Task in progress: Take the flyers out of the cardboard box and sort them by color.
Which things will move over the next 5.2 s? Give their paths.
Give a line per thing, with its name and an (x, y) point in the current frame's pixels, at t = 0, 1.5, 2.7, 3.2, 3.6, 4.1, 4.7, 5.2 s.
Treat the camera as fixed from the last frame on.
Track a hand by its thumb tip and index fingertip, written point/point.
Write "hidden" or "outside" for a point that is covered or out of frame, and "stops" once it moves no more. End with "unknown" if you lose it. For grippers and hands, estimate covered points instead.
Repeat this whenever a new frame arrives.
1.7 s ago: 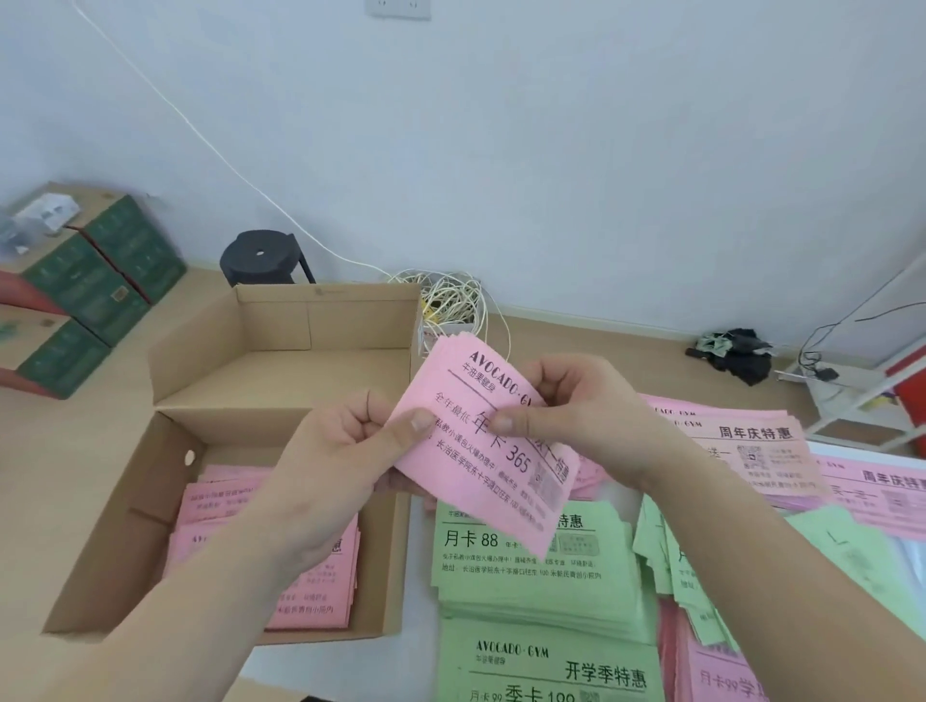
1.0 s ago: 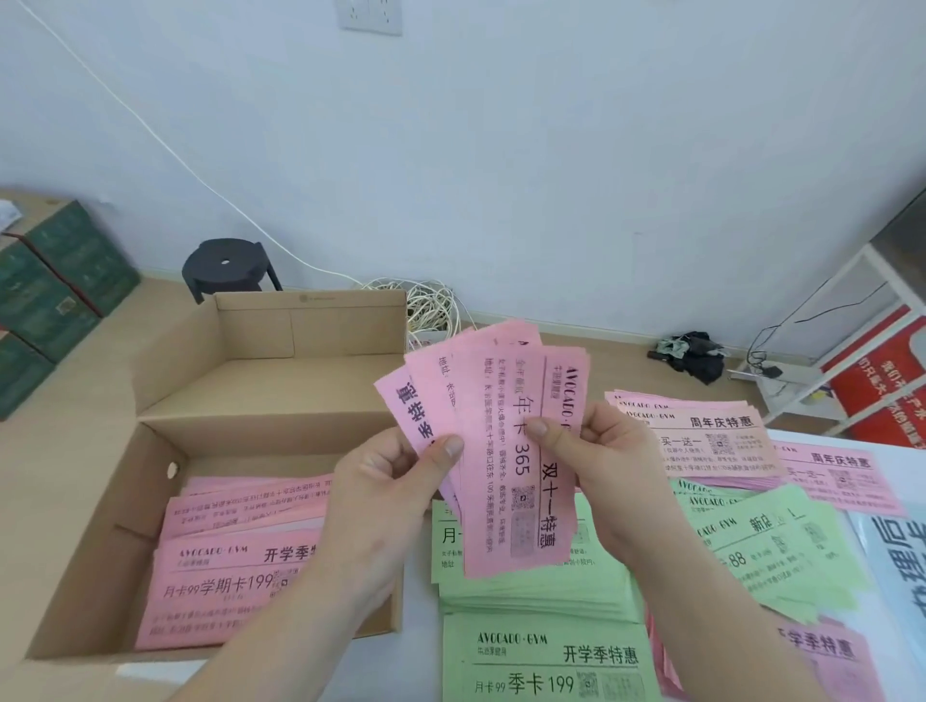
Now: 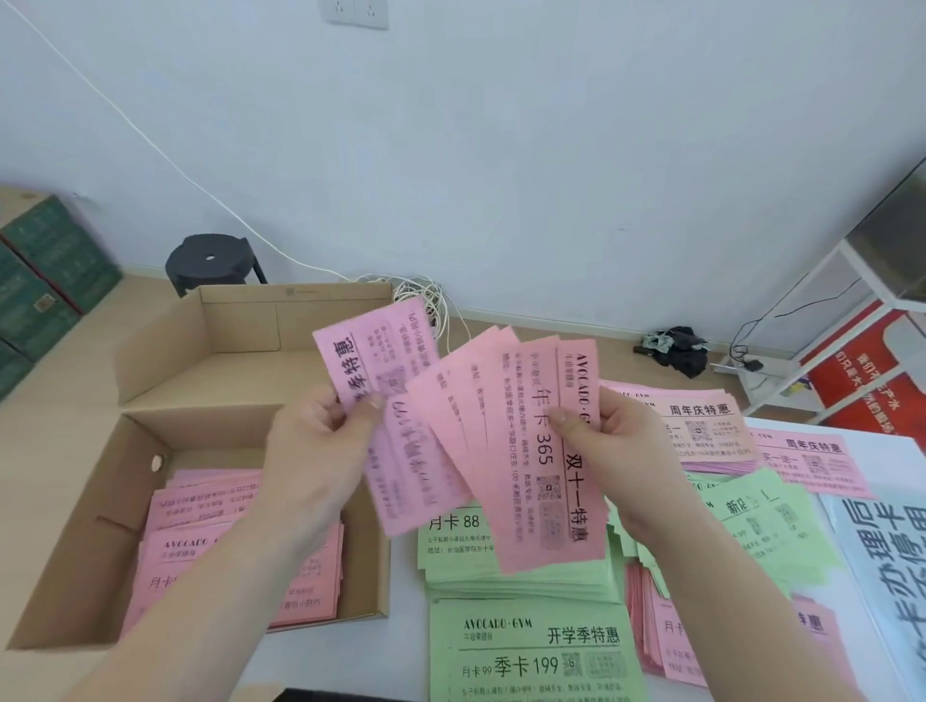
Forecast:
bunch of pink flyers: (499, 441) (520, 469) (509, 490) (496, 421) (472, 441) (498, 443) stops
left hand: (374, 396)/(388, 387) (470, 455)/(472, 428) (488, 469)/(499, 444) (388, 449)/(396, 416) (374, 468)/(394, 450) (196, 583)/(236, 520) (152, 582)/(175, 572) (176, 581)/(186, 571)
right hand: (560, 413)/(546, 399) (565, 456)/(543, 433) (531, 467)/(521, 442) (523, 376)/(489, 360) (488, 412)/(474, 383) (291, 527)/(267, 509) (278, 559)/(277, 547) (279, 566)/(266, 542)

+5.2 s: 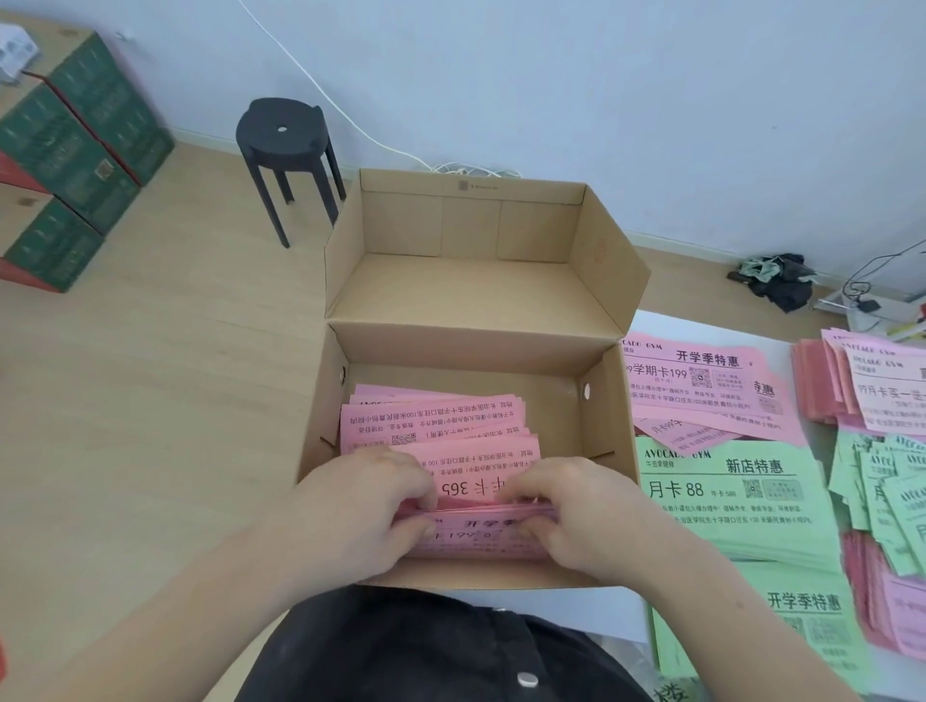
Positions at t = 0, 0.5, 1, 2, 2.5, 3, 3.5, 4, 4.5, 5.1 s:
bunch of pink flyers: (470, 530) (466, 529) (458, 507) (457, 519) (493, 420) (548, 412) (628, 416) (725, 518) (727, 396) (706, 387)
bunch of pink flyers: hidden hidden hidden hidden (438, 516) (438, 516) (438, 516) (438, 516) (438, 516) (454, 500)
left hand: (439, 526)/(433, 511) (434, 537)/(408, 552) (417, 488)/(441, 435) (438, 483)/(432, 497) (455, 404)/(457, 412) (424, 351)/(462, 351) (646, 391)/(653, 386) (751, 492)/(761, 490) (707, 369)/(709, 344) (436, 510)/(435, 436)
right hand: (523, 513)/(494, 483) (523, 530)/(511, 516) (533, 509)/(502, 458) (514, 500)/(512, 503) (533, 408)/(538, 384) (621, 427)/(610, 395) (653, 399)/(666, 375) (848, 494)/(847, 461) (811, 412)/(808, 397) (588, 453)/(568, 442)

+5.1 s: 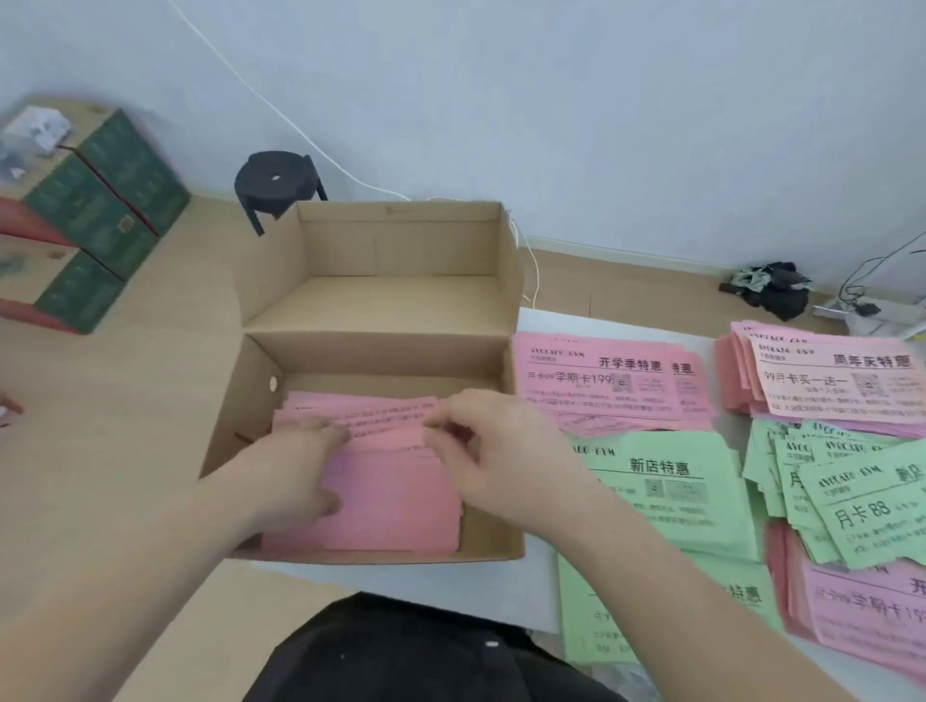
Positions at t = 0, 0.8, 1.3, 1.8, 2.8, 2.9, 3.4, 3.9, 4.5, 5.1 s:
bunch of pink flyers: (369, 496) (380, 526) (377, 390) (409, 406) (391, 414) (386, 402) (367, 409) (377, 392) (456, 401) (361, 437)
left hand: (335, 500)/(346, 435) (310, 500)/(282, 518) (330, 417)/(325, 392) (337, 394)/(342, 387) (314, 387)/(329, 367) (306, 379)/(325, 369) (305, 373)/(331, 358) (298, 375)/(327, 361) (225, 364)/(255, 349) (264, 354)/(287, 357)
right hand: (439, 431)/(426, 423) (407, 491)/(401, 489) (379, 389)/(402, 387) (411, 397)/(435, 360) (402, 392)/(398, 388) (394, 399)/(401, 396) (331, 427)/(337, 404) (382, 386)/(415, 338) (450, 381)/(456, 360) (385, 431)/(365, 405)

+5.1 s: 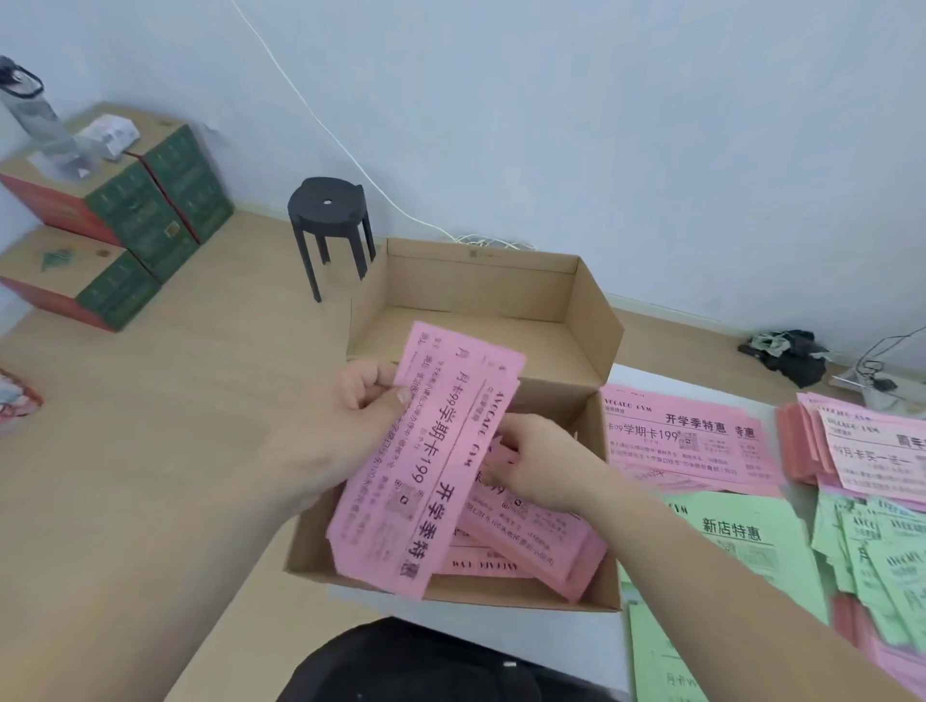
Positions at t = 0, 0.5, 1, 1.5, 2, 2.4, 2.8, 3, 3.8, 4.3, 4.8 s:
bunch of pink flyers: (449, 470) (469, 491) (471, 481) (450, 513) (457, 517) (464, 532) (479, 513) (489, 510) (485, 517) (475, 507) (451, 473)
left hand: (404, 386)/(423, 391) (414, 475)/(427, 476) (397, 443)/(387, 457) (411, 481)/(390, 507) (418, 488)/(429, 473) (432, 533)/(402, 428) (437, 508)/(435, 464) (457, 536)/(458, 460) (441, 538)/(437, 536) (437, 502)/(439, 503) (412, 490)/(425, 448)
right hand: (488, 469)/(467, 441) (499, 406)/(490, 443) (487, 478)/(489, 466) (497, 512)/(485, 464) (502, 463)/(500, 472) (505, 456)/(507, 473) (515, 460)/(522, 472) (505, 455)/(508, 470) (504, 462)/(499, 468) (493, 455)/(507, 480) (499, 472)/(480, 463)

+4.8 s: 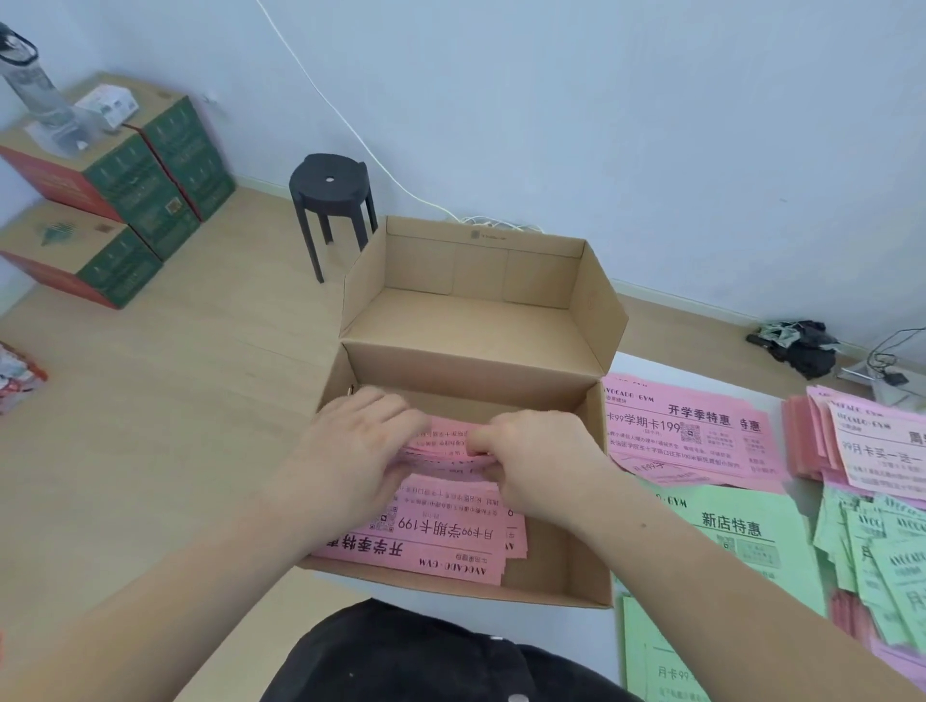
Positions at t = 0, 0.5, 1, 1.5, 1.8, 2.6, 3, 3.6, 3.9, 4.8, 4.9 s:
bunch of pink flyers: (446, 460) (455, 450) (584, 382) (727, 405) (680, 420) stops
stack of pink flyers: (427, 521) (427, 521) (427, 521) (427, 521) (427, 521) (426, 497) (431, 506) (427, 526) (436, 518) (437, 432) (432, 449)
left hand: (404, 477)/(417, 434) (414, 459)/(417, 456) (507, 364)/(526, 365) (642, 371)/(658, 343) (525, 399)/(536, 381) (391, 506)/(410, 446) (406, 499)/(424, 424) (423, 518)/(437, 467) (437, 490)/(447, 480) (400, 431)/(428, 378) (377, 441)/(397, 433)
right hand: (494, 461)/(474, 451) (517, 456)/(503, 450) (661, 386)/(678, 384) (789, 439)/(788, 417) (746, 459)/(771, 426) (499, 478)/(478, 420) (510, 475)/(487, 432) (509, 501)/(487, 472) (502, 492)/(490, 438) (475, 427)/(450, 409) (468, 445)/(451, 430)

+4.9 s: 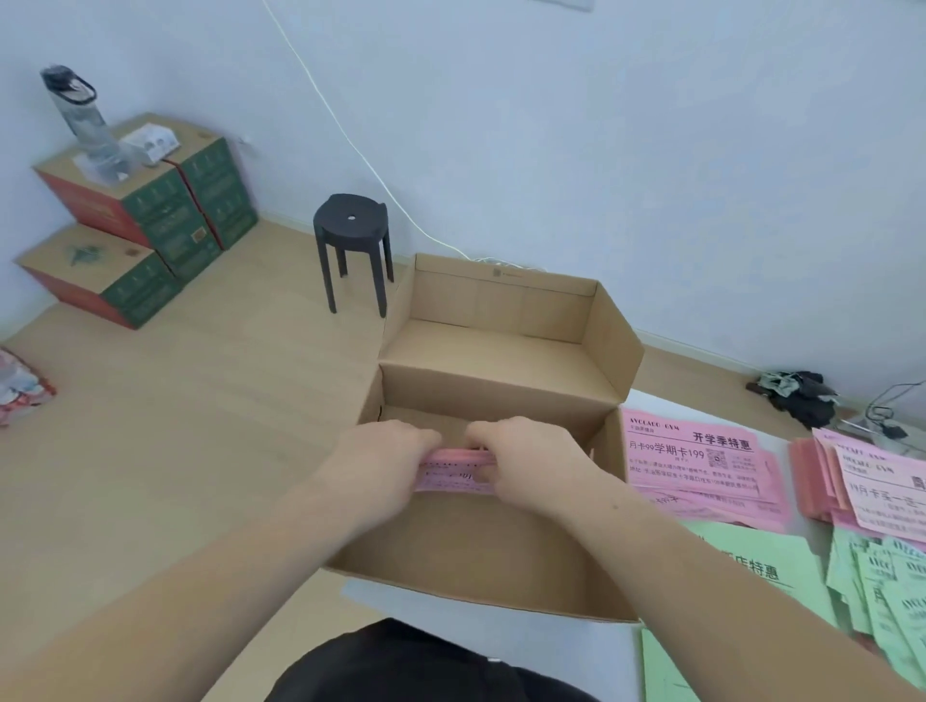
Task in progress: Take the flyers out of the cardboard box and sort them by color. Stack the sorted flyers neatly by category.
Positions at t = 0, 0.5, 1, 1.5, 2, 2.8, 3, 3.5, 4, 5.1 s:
open cardboard box: (495, 423) (495, 423) (495, 423) (495, 423) (495, 423) (510, 428) (495, 431) (492, 418) (497, 415) (533, 457)
stack of pink flyers: (460, 470) (482, 478) (484, 476) (616, 428) (733, 463) (717, 473) stops
left hand: (410, 459)/(428, 453) (425, 473)/(422, 471) (430, 481)/(434, 471) (569, 423)/(576, 419) (681, 426)/(683, 410) (467, 365)/(467, 355) (392, 375)/(359, 350) (321, 300)/(360, 338) (434, 334)/(418, 320) outside/(674, 691)
right hand: (495, 468)/(479, 453) (532, 482)/(542, 477) (522, 478)/(528, 463) (678, 417)/(684, 400) (789, 470)/(787, 457) (627, 379)/(638, 372) (621, 361)/(612, 377) (630, 325)/(615, 354) (650, 360)/(620, 381) outside

